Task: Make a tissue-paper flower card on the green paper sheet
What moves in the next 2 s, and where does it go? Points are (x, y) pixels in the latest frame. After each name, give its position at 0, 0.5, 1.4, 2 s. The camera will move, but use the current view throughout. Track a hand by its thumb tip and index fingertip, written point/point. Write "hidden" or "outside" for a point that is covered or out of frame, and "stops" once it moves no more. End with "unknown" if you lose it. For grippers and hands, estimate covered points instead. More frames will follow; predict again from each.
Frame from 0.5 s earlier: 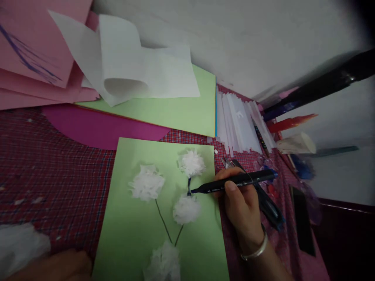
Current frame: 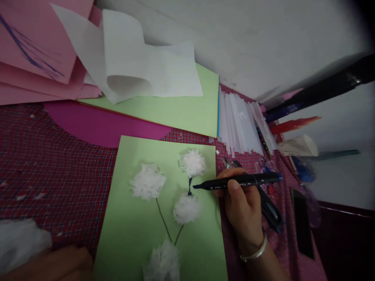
black marker pen with blue tip: (239, 182) (245, 179) (253, 185) (252, 190)
black marker cap: hidden outside (60, 265) (74, 256)
right hand: (229, 179)/(223, 178) (238, 173)/(235, 174) (252, 177)/(245, 183) (248, 188)/(246, 179)

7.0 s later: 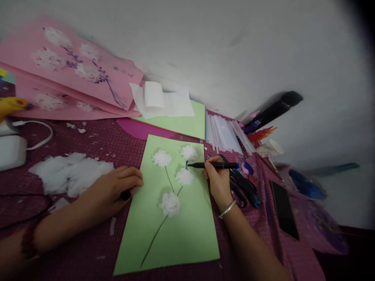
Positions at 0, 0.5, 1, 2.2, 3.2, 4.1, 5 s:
black marker pen with blue tip: (214, 165) (214, 165) hidden (213, 167) (211, 164) (212, 167) (221, 163)

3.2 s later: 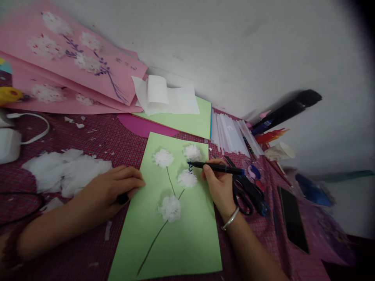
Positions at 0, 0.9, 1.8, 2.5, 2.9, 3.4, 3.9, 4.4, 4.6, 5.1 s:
black marker pen with blue tip: (216, 167) (217, 170) (228, 166) (226, 187) (218, 197) (216, 196) stops
right hand: (204, 165)/(208, 164) (205, 168)/(207, 168) (218, 164)/(218, 162) (226, 184)/(225, 182) (210, 193)/(212, 193) (208, 194)/(210, 194) (208, 193)/(210, 194) (209, 192)/(211, 193) (208, 193)/(210, 194) (206, 194)/(209, 196)

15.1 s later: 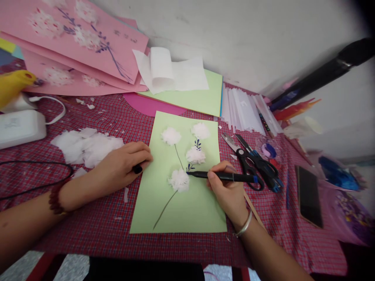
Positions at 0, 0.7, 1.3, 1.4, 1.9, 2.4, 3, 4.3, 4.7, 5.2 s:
black marker pen with blue tip: (222, 176) (355, 184) (324, 165) (315, 163) (219, 154) (214, 161) (214, 162) (213, 163) (214, 164) (223, 159)
black marker cap: (137, 169) (129, 165) (135, 165) (135, 167) (137, 175) (134, 184) (136, 183) stops
left hand: (143, 163)/(150, 165) (140, 164)/(149, 158) (145, 161)/(151, 163) (145, 162)/(151, 164) (136, 168)/(150, 169) (132, 171)/(149, 169) (130, 172)/(148, 172) (132, 171)/(152, 169) stops
right hand: (209, 171)/(212, 175) (345, 173)/(342, 177) (305, 159)/(310, 159) (312, 159)/(314, 162) (211, 154)/(211, 152) (205, 161)/(206, 158) (203, 162)/(205, 160) (203, 161)/(202, 159) (204, 162)/(202, 160) (213, 157)/(212, 153)

